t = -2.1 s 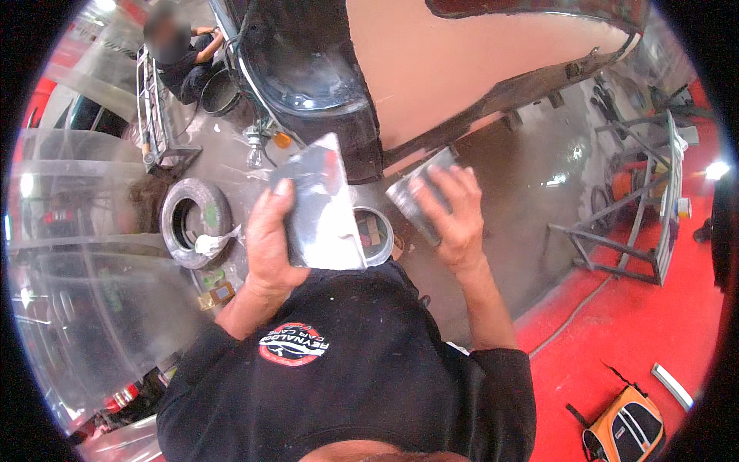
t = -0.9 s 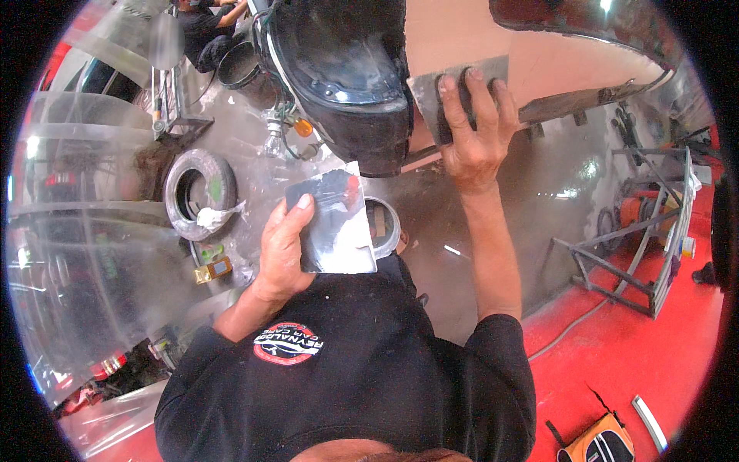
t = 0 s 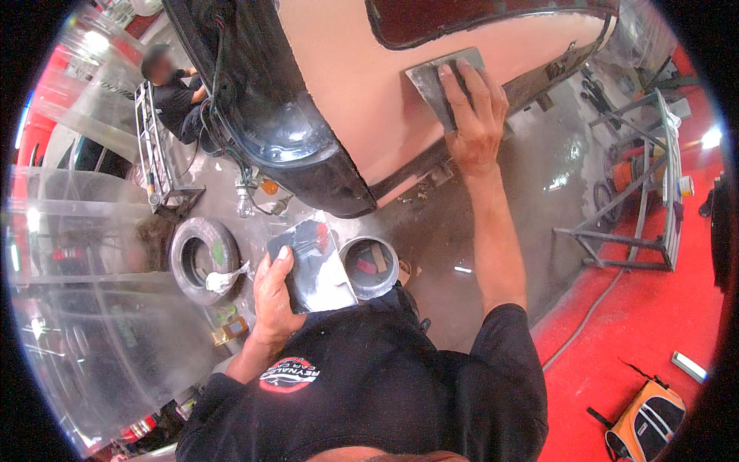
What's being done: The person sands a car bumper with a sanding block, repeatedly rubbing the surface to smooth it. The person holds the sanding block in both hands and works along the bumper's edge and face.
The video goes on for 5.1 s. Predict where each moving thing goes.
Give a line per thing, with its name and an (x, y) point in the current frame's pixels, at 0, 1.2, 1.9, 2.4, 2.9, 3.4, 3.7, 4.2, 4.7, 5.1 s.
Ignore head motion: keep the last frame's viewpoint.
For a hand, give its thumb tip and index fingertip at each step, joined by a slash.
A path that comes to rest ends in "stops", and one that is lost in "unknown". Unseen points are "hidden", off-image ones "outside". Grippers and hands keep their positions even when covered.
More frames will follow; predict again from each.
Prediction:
shiny metal putty spreader with black grip: (313, 268) (336, 236) (349, 245) (335, 260) (324, 253) (340, 225) (360, 234) (325, 212) (313, 256) (318, 254)
grey metal putty spreader with black grip: (448, 85) (431, 212) (422, 228) (496, 58) (430, 156) (396, 260) (394, 262) (412, 250) (485, 72) (474, 68)
left hand: (285, 249)/(302, 235) (310, 227)/(326, 212) (332, 228)/(344, 214) (315, 243)/(331, 231) (299, 239)/(318, 223) (322, 229)/(325, 204) (353, 224)/(362, 218) (312, 220)/(318, 192) (300, 249)/(304, 236) (305, 248)/(309, 238)
right hand: (448, 101)/(444, 70) (421, 232)/(429, 196) (425, 251)/(416, 229) (490, 74)/(496, 44) (428, 170)/(421, 148) (392, 288)/(380, 268) (396, 297)/(389, 282) (434, 261)/(426, 237) (490, 90)/(488, 62) (475, 90)/(461, 60)

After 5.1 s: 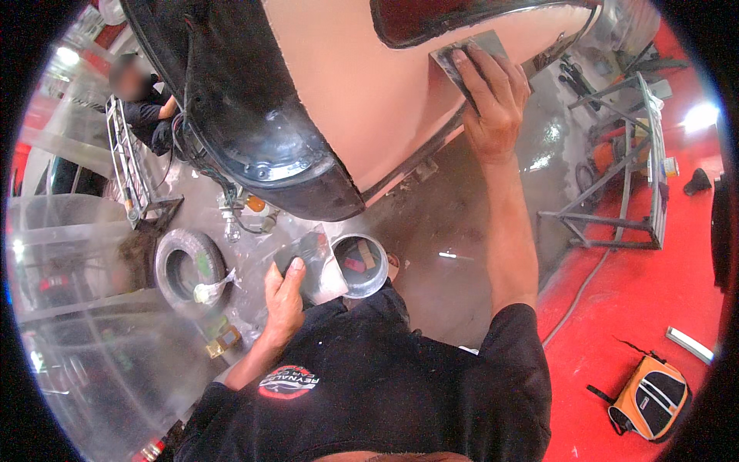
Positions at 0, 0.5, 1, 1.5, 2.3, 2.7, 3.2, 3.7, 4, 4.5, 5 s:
shiny metal putty spreader with black grip: (312, 267) (319, 272) (328, 274) (359, 241) (408, 237) (349, 264) (301, 283) (269, 280) (266, 282) (256, 279) (269, 278)
grey metal putty spreader with black grip: (471, 66) (447, 129) (456, 92) (402, 283) (449, 281) (444, 242) (436, 230) (472, 234) (489, 89) (452, 64) (537, 60)
left hand: (298, 262)/(300, 250) (307, 264)/(309, 253) (316, 266)/(318, 251) (357, 237)/(363, 228) (400, 228)/(401, 214) (337, 249)/(348, 234) (289, 270)/(308, 255) (257, 268)/(275, 254) (252, 269)/(267, 256) (244, 269)/(255, 257) (250, 267)/(259, 251)
right hand: (471, 88)/(458, 58) (441, 149)/(432, 123) (448, 114)/(445, 82) (402, 305)/(389, 290) (437, 312)/(439, 296) (446, 261)/(445, 236) (450, 251)/(463, 220) (468, 242)/(476, 214) (504, 129)/(496, 90) (479, 99)/(459, 57) (532, 80)/(523, 48)

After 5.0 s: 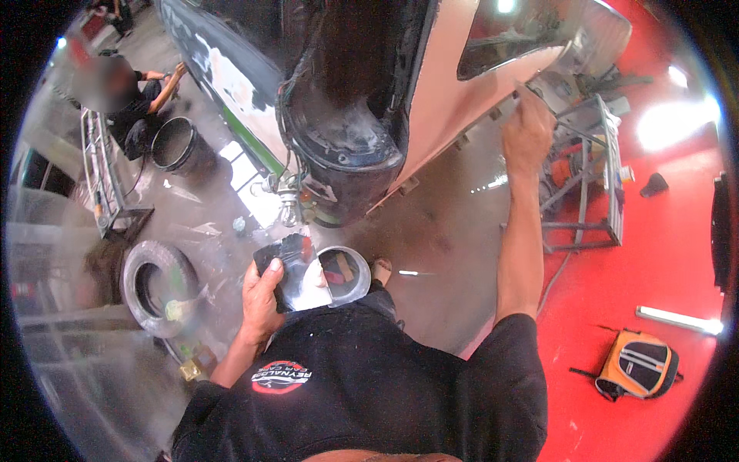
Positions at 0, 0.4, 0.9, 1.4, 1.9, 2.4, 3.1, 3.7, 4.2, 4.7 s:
shiny metal putty spreader with black grip: (294, 271) (377, 243) (420, 241) (410, 252) (376, 265) (366, 269) (401, 230) (433, 234) (415, 214) (456, 214)
grey metal putty spreader with black grip: (525, 92) (490, 172) (498, 137) (488, 93) (471, 95) (470, 103) (485, 213) (459, 217) (472, 256) (475, 229)
left hand: (276, 260)/(282, 245) (363, 233)/(362, 218) (411, 233)/(404, 214) (400, 245)/(397, 224) (364, 257)/(361, 236) (351, 261)/(355, 240) (381, 227)/(379, 203) (426, 231)/(420, 205) (406, 209)/(404, 197) (455, 208)/(448, 193)
right hand: (520, 106)/(517, 83) (498, 177)/(501, 160) (507, 154)/(509, 137) (478, 119)/(470, 91) (460, 121)/(452, 92) (477, 128)/(476, 99) (494, 221)/(490, 195) (461, 239)/(459, 219) (469, 279)/(475, 261) (476, 244)/(472, 228)

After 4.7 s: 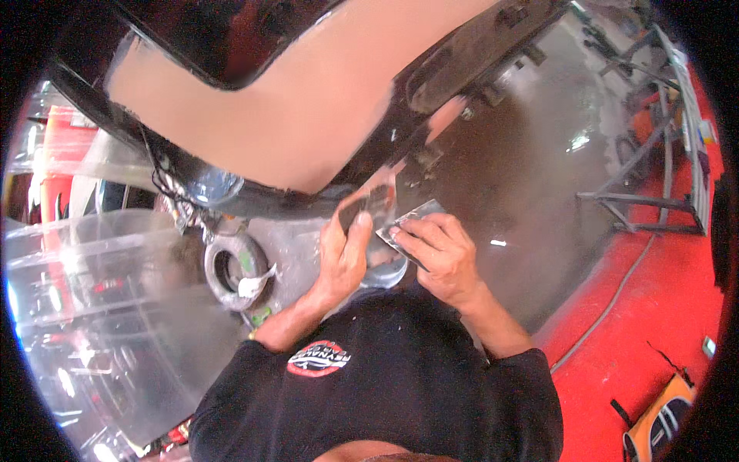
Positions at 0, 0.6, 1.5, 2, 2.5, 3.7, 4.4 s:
shiny metal putty spreader with black grip: (371, 217) (333, 237) (293, 302) (300, 301) (302, 305) stops
grey metal putty spreader with black grip: (412, 233) (410, 246) (388, 200) (369, 159) (332, 175) (331, 173) (338, 165)
left hand: (358, 213)/(363, 192) (319, 226)/(332, 214) (291, 295)/(289, 294) (299, 298)/(295, 295) (300, 302)/(297, 297) stops
right hand: (418, 252)/(400, 233) (409, 264)/(392, 244) (401, 206)/(406, 180) (362, 176)/(351, 164) (323, 199)/(311, 183) (332, 192)/(309, 183) (329, 183)/(315, 172)

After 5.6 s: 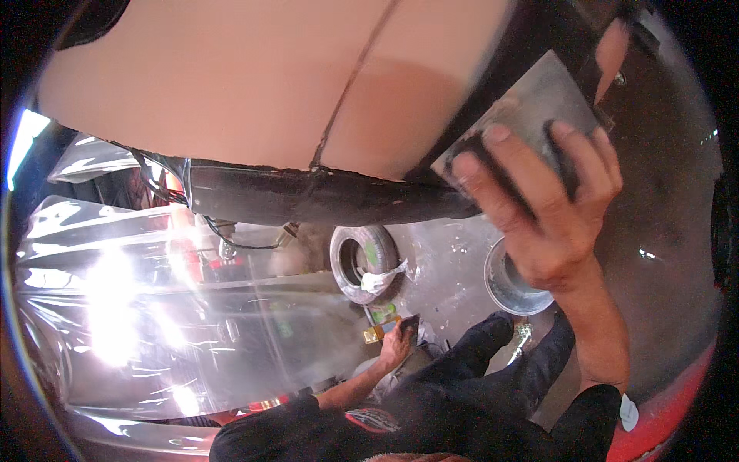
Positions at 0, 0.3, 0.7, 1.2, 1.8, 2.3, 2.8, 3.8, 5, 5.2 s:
shiny metal putty spreader with black grip: (409, 331) (427, 324) (452, 318) (439, 282) (473, 316) (474, 302) (461, 262) (468, 305) (457, 300) (456, 296)
grey metal putty spreader with black grip: (517, 136) (534, 210) (505, 312) (561, 318) (542, 310) (530, 323) (529, 332) (630, 61) (618, 73) (600, 100)
left hand: (410, 329)/(408, 321) (419, 313)/(423, 305) (446, 293)/(458, 281) (406, 271)/(425, 238) (461, 311)/(463, 272) (468, 283)/(485, 268) (447, 248)/(449, 226) (471, 304)/(467, 299) (459, 297)/(453, 292) (457, 297)/(450, 288)
right hand: (495, 189)/(471, 163) (528, 265)/(529, 224) (499, 349)/(491, 335) (566, 343)/(565, 318) (522, 355)/(520, 321) (512, 374)/(503, 353) (525, 362)/(514, 341) (628, 67)/(629, 47) (624, 87)/(620, 58) (607, 118)/(600, 85)

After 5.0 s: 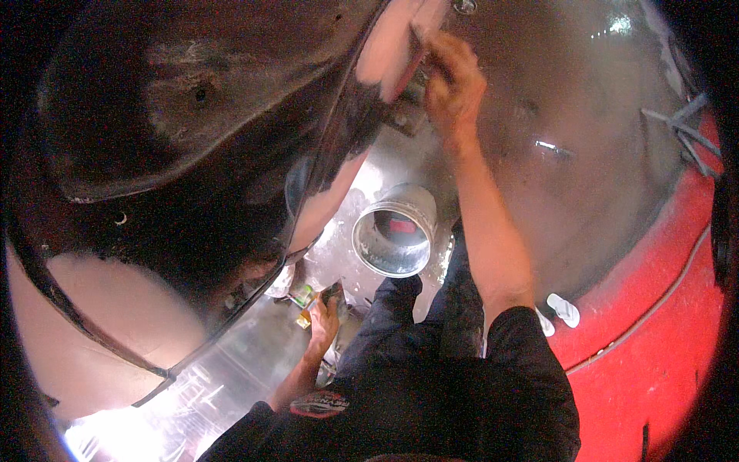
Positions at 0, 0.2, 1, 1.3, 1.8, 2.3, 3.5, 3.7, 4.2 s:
shiny metal putty spreader with black grip: (333, 300) (330, 298) (330, 297) (330, 294) (331, 294) (332, 292) (327, 292) (326, 285) (330, 297)
grey metal putty spreader with black grip: (427, 52) (396, 104) (405, 96) (447, 75) (391, 115) (453, 31) (394, 115) (459, 66) (421, 81)
left hand: (332, 299)/(327, 293) (331, 301)/(323, 293) (331, 298)/(324, 290) (329, 293)/(323, 288) (332, 296)/(327, 289) (332, 296)/(324, 287) (328, 289)/(322, 283) (326, 284)/(322, 276) (333, 297)/(327, 290)
right hand: (439, 66)/(429, 33) (412, 119)/(392, 88) (406, 113)/(401, 77) (444, 86)/(442, 55) (403, 132)/(389, 100) (452, 50)/(453, 18) (400, 133)/(392, 100) (462, 73)/(458, 44) (418, 93)/(423, 63)

